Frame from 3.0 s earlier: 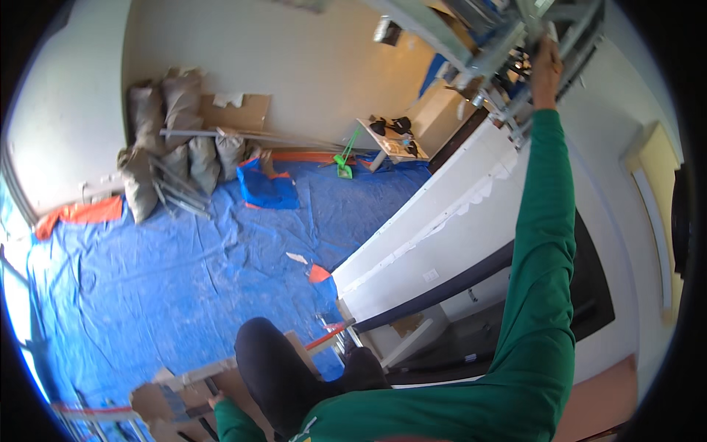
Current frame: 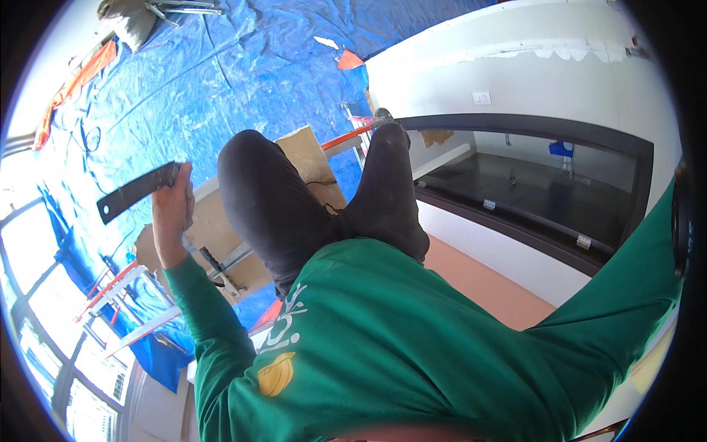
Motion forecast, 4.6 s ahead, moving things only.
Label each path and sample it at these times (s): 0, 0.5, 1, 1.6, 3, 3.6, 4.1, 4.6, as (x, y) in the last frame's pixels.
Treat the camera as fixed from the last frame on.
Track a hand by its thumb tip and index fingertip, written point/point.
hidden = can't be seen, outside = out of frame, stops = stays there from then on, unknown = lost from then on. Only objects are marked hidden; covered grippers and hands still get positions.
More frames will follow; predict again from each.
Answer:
metal try square: (144, 187) (205, 109) (338, 90) (560, 50) hidden hidden hidden hidden
left hand: (187, 164)/(190, 184) (250, 105)/(246, 127) (339, 93)/(328, 86) (568, 50)/(559, 21) unknown

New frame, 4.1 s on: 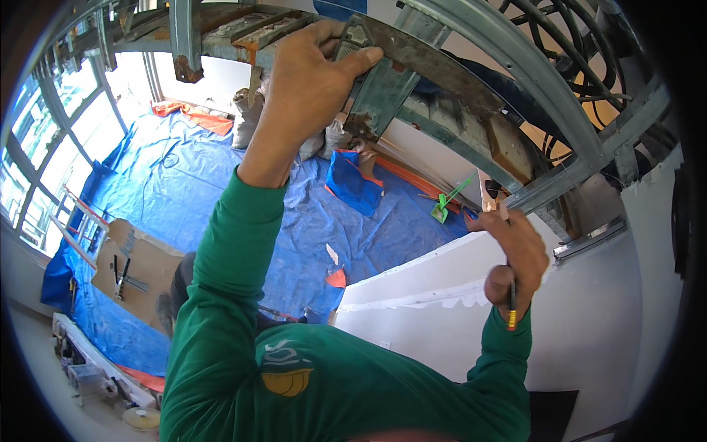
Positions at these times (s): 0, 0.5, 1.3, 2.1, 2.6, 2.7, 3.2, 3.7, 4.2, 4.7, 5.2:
black pencil with red eraser: (509, 271) (556, 214) (522, 96) (520, 96) (518, 97) (518, 97) (517, 96) (516, 96) (490, 69) (658, 159) (629, 128)
left hand: (378, 53)/(365, 39) (378, 47)/(369, 43) (384, 44)/(370, 44) (377, 46)/(368, 41) (382, 43)/(374, 39) (370, 53)/(360, 50) (376, 51)/(368, 36) (381, 44)/(371, 43) (373, 52)/(360, 28) (375, 48)/(354, 29) (375, 50)/(367, 34)
right hand: (473, 252)/(481, 218) (533, 175)/(545, 158) (494, 92)/(489, 60) (497, 88)/(486, 61) (499, 86)/(484, 61) (499, 86)/(483, 60) (498, 87)/(482, 62) (499, 86)/(481, 59) (465, 63)/(453, 39) (628, 106)/(612, 53) (617, 92)/(607, 51)

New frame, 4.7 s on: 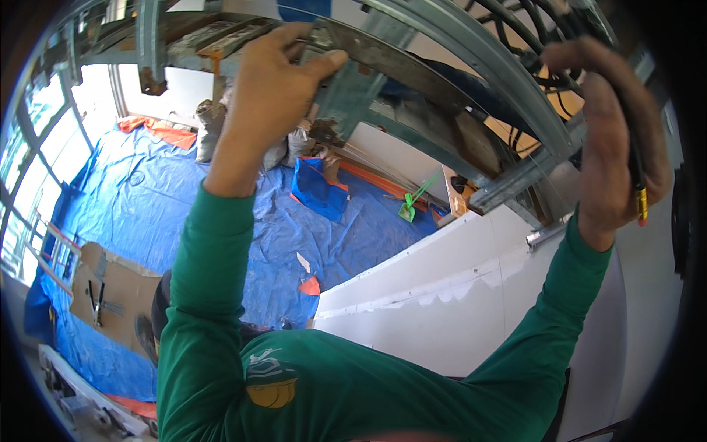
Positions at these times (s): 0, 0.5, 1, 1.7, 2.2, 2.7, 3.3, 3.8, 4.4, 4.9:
metal try square: (381, 57) (375, 56) (378, 57) (375, 56) (379, 55) (378, 58) (354, 73) (476, 209) (523, 169) (525, 171)
black pencil with red eraser: (630, 144) (598, 117) (477, 74) (467, 70) (480, 66) (474, 71) (593, 187) (523, 269) (528, 258) (513, 219)
left hand: (339, 53)/(318, 34) (339, 55)/(331, 39) (340, 55)/(332, 38) (342, 60)/(329, 39) (338, 55)/(333, 38) (342, 59)/(330, 38) (316, 76)/(304, 57) (447, 209)/(448, 196) (510, 163)/(502, 152) (516, 161)/(505, 144)
right hand: (597, 96)/(582, 47) (586, 83)/(576, 45) (467, 81)/(448, 49) (454, 74)/(438, 48) (449, 61)/(431, 40) (456, 70)/(437, 46) (582, 179)/(573, 147) (520, 261)/(523, 251) (520, 242)/(526, 236) (489, 197)/(508, 206)

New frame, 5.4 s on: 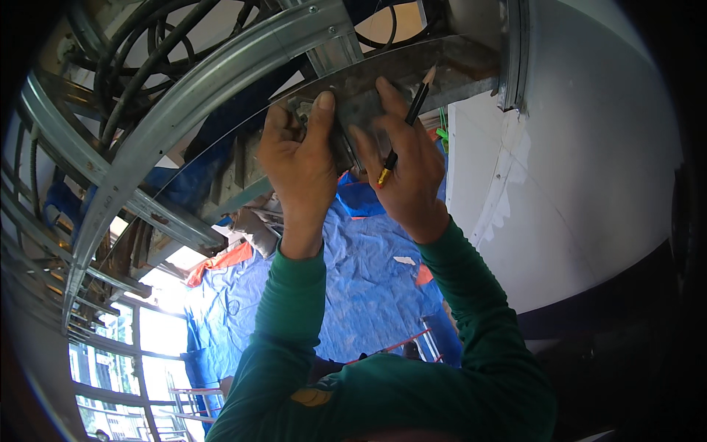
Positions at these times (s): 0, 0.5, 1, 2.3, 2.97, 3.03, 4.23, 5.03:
metal try square: (353, 80) (351, 80) (353, 79) (354, 79) (326, 89) (326, 88) (331, 86) (346, 80)
black pencil with red eraser: (408, 124) (404, 125) (406, 123) (459, 60) (411, 37) (416, 36) (414, 40) (451, 37)
left hand: (328, 96)/(317, 94) (333, 95)/(322, 95) (333, 93)/(321, 96) (334, 94)/(325, 96) (338, 91)/(330, 89) stops
right hand: (357, 131)/(379, 119) (358, 129)/(377, 118) (359, 130)/(378, 116) (418, 68)/(412, 50) (382, 53)/(373, 42) (388, 49)/(379, 38) (381, 51)/(376, 43) (413, 42)/(403, 33)

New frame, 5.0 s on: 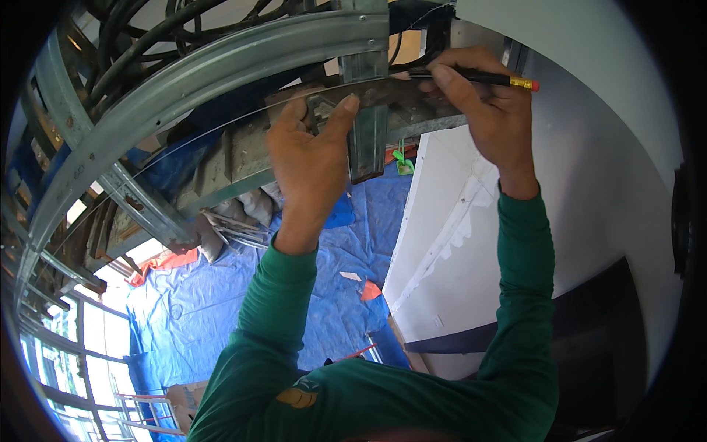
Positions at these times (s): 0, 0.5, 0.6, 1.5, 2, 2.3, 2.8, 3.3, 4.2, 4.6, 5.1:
metal try square: (359, 92) (360, 93) (362, 92) (220, 313) (124, 373) (148, 393) (125, 336) (68, 267) (61, 246) stops
black pencil with red eraser: (470, 76) (484, 70) (522, 101) (283, 207) (299, 184) (280, 192) (308, 191) (310, 186) hidden hidden hidden
left hand: (351, 100)/(341, 100) (351, 100)/(341, 104) (351, 100)/(340, 104) (204, 322)/(199, 318) (107, 355)/(109, 354) (125, 378)/(129, 381) (118, 352)/(116, 349) (65, 288)/(67, 281) (59, 255)/(63, 248) stops
right hand: (437, 73)/(428, 62) (453, 71)/(445, 61) (497, 91)/(482, 74) (257, 202)/(250, 196) (260, 172)/(278, 151) (242, 183)/(264, 152) (275, 169)/(295, 151) (277, 171)/(294, 140) (275, 143)/(288, 128) (276, 142)/(291, 129) (266, 147)/(282, 133)

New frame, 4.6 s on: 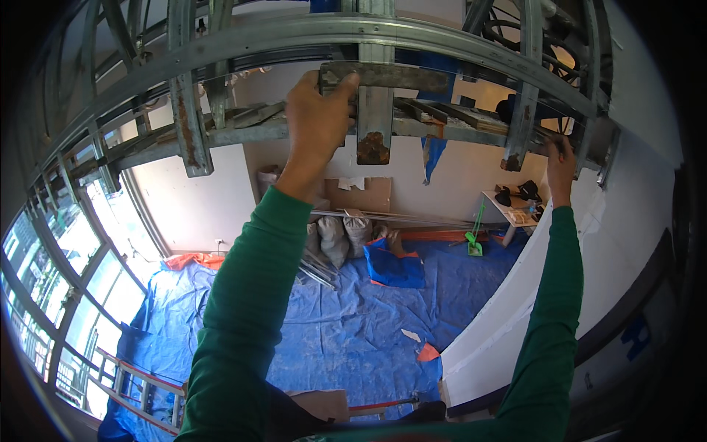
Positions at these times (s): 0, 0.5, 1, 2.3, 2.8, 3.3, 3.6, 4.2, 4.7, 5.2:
metal try square: (376, 75) (375, 75) (376, 74) (377, 72) (375, 72) (375, 73) (374, 73) (323, 124) (196, 111) (202, 90)
black pencil with red eraser: hidden hidden hidden (444, 41) (419, 46) (455, 44) (415, 46) (425, 135) (357, 138) (363, 140)
left hand: (355, 78)/(346, 82) (356, 77)/(348, 81) (357, 77)/(348, 82) (355, 75)/(346, 84) (356, 76)/(347, 84) (355, 76)/(346, 85) (354, 77)/(346, 84) (301, 133)/(294, 135) (176, 121)/(177, 123) (178, 102)/(182, 101)
right hand: (549, 141)/(551, 139) (548, 140)/(551, 138) (577, 145)/(570, 131) (416, 39)/(414, 48) (421, 41)/(417, 48) (430, 36)/(425, 43) (403, 40)/(400, 48) (411, 147)/(416, 133) (354, 150)/(350, 142) (357, 155)/(347, 140)

